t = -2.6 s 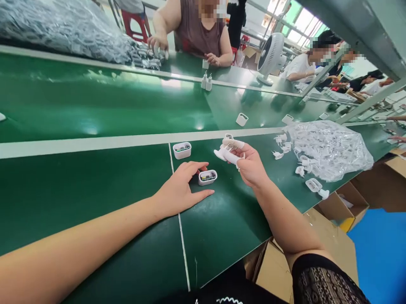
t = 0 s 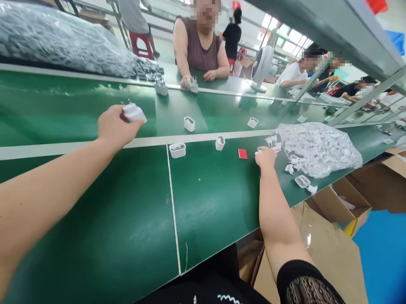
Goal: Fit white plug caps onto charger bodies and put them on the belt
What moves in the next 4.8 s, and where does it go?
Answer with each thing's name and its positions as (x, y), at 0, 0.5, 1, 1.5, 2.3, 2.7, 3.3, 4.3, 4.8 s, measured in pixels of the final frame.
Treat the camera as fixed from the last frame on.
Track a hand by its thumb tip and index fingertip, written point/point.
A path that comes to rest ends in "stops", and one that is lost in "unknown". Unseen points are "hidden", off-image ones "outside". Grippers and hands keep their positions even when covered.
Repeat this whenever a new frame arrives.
white charger body: (136, 115) outside stops
white charger body: (189, 124) (189, 124) (200, 137) (201, 167) (192, 171) (193, 171) (191, 149) (114, 103) (112, 108)
white plug cap: (130, 109) (102, 103) stops
white plug cap: (260, 152) (248, 136) (241, 139) (218, 150) (189, 167) (191, 168) (191, 140) (108, 94) (103, 98)
left hand: (150, 108)/(131, 116) (188, 122)/(170, 114) (202, 146)/(201, 132) (206, 177)/(207, 158) (206, 175)/(207, 172) (206, 175)/(206, 174) (193, 154)/(191, 144) (131, 111)/(91, 86) (178, 123)/(162, 107)
right hand: (259, 152)/(259, 147) (253, 137)/(251, 132) (239, 141)/(238, 137) (218, 150)/(222, 144) (205, 166)/(199, 163) (206, 167)/(200, 164) (247, 143)/(248, 137) (267, 146)/(265, 145) (262, 145)/(262, 142)

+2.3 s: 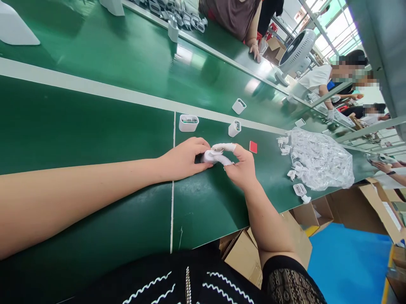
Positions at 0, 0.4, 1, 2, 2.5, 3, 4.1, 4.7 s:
white charger body: (207, 159) (208, 159) (234, 137) (130, 35) (130, 39) (130, 39) (130, 39) hidden
white charger body: (239, 106) (239, 106) (239, 106) (239, 106) (239, 106) hidden (215, 150) (206, 146)
white plug cap: (211, 155) (211, 156) (262, 130) (126, 15) (122, 16) (122, 16) hidden hidden
white plug cap: hidden hidden hidden hidden (291, 149) (294, 150) (232, 134) (208, 145)
left hand: (216, 165)/(215, 161) (216, 165)/(213, 162) (213, 139)/(211, 126) (141, 59)/outside (193, 95)/(178, 69) unknown
right hand: (218, 155)/(213, 150) (217, 156)/(212, 151) (263, 142)/(264, 135) (275, 149)/(273, 147) (272, 147)/(272, 144) (274, 148)/(279, 142) (226, 137)/(230, 131) (210, 151)/(207, 143)

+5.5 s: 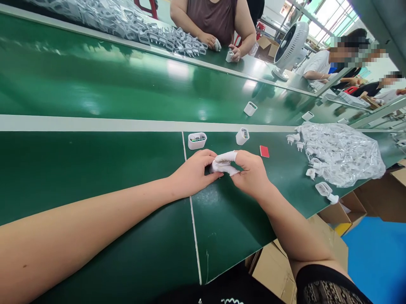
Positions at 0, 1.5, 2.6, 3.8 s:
white charger body: (215, 167) (147, 91) (139, 98) (139, 98)
white charger body: (251, 108) (251, 108) (236, 166) (223, 168)
white plug cap: (218, 164) (139, 84) (127, 85) hidden
white plug cap: hidden hidden (282, 151) (227, 165)
left hand: (226, 173)/(224, 168) (169, 98)/(135, 77) (231, 177)/(234, 151) (234, 173)/(229, 171)

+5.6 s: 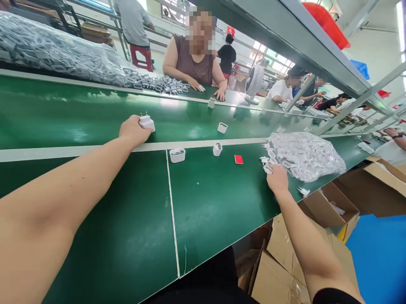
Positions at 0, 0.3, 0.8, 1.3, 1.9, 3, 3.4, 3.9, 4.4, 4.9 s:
white charger body: (177, 155) (178, 155) (190, 173) (188, 174) (185, 173) (177, 174) (175, 174) (155, 147) (83, 117) (83, 117)
white charger body: (222, 127) (222, 127) (222, 127) (222, 127) (222, 127) (222, 127) (222, 127) (222, 127) (222, 127) (155, 134)
white plug cap: (268, 167) (254, 163) (231, 167) (232, 162) (173, 155) (158, 168) (166, 170) (153, 140) (75, 111) (75, 111)
right hand: (272, 173)/(270, 168) (251, 165)/(250, 160) (234, 171)/(229, 165) (242, 166)/(235, 160) (200, 162)/(200, 157) (194, 169)/(185, 168) (199, 171)/(188, 173) (230, 158)/(231, 147) (251, 157)/(252, 151) (221, 181)/(221, 170)

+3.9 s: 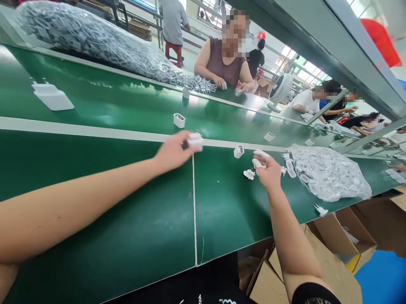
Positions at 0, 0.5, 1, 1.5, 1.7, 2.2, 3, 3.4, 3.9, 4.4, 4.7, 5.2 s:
white charger body: (195, 143) (145, 109) (145, 109) (145, 109) (145, 109) hidden hidden hidden hidden hidden hidden hidden
white charger body: (180, 121) (180, 121) (198, 130) (217, 171) (210, 169) (201, 166) (201, 168) (198, 169) (194, 171) stops
white plug cap: (195, 137) (139, 103) (139, 103) (139, 103) (139, 103) hidden hidden hidden hidden hidden hidden hidden
white plug cap: (249, 175) (249, 175) (240, 178) (234, 179) stops
white plug cap: hidden hidden hidden (277, 165) (240, 162) (207, 163) (205, 160) (199, 163) (195, 169) stops
right hand: (251, 163)/(252, 152) (270, 164)/(270, 159) (239, 183)/(239, 173) (273, 165)/(274, 160) (245, 165)/(243, 156) (215, 169)/(211, 161) (218, 172)/(210, 158) (214, 167)/(210, 154) (215, 171)/(203, 170) (214, 168)/(202, 167) (212, 169)/(201, 168) (215, 171)/(202, 167)

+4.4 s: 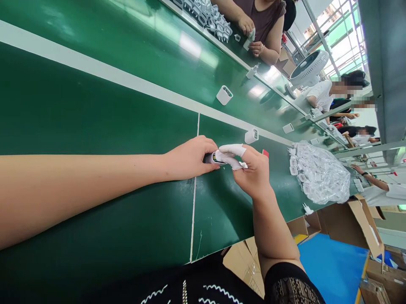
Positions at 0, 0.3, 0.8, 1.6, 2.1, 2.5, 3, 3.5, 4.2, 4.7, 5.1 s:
white charger body: (213, 158) (210, 159) (212, 159) (155, 15) outside outside outside outside hidden hidden hidden
white charger body: (224, 95) (224, 95) (224, 95) (224, 95) (203, 66) (237, 164) (227, 163) (224, 163) (216, 163) (222, 166) (240, 117)
white plug cap: (219, 156) (213, 157) (217, 159) outside outside outside outside hidden hidden hidden hidden
white plug cap: hidden hidden hidden (288, 168) (298, 161) (273, 150) (238, 157) (236, 160) (220, 160) (219, 160) (201, 99)
left hand: (223, 167)/(218, 165) (221, 167)/(217, 164) (222, 166)/(216, 163) (165, 30)/(141, 42) (204, 79)/(183, 72) (226, 171)/(229, 152) (226, 172)/(224, 165) (225, 171)/(223, 165) (225, 170)/(219, 167) (226, 171)/(219, 166) (210, 118)/(201, 105)
right hand: (231, 155)/(217, 151) (227, 156)/(214, 152) (229, 159)/(214, 150) (289, 170)/(292, 167) (297, 160)/(297, 157) (279, 152)/(270, 135) (240, 160)/(246, 150) (236, 163)/(239, 156) (229, 162)/(220, 154) (226, 166)/(219, 155) (280, 155)/(287, 147)

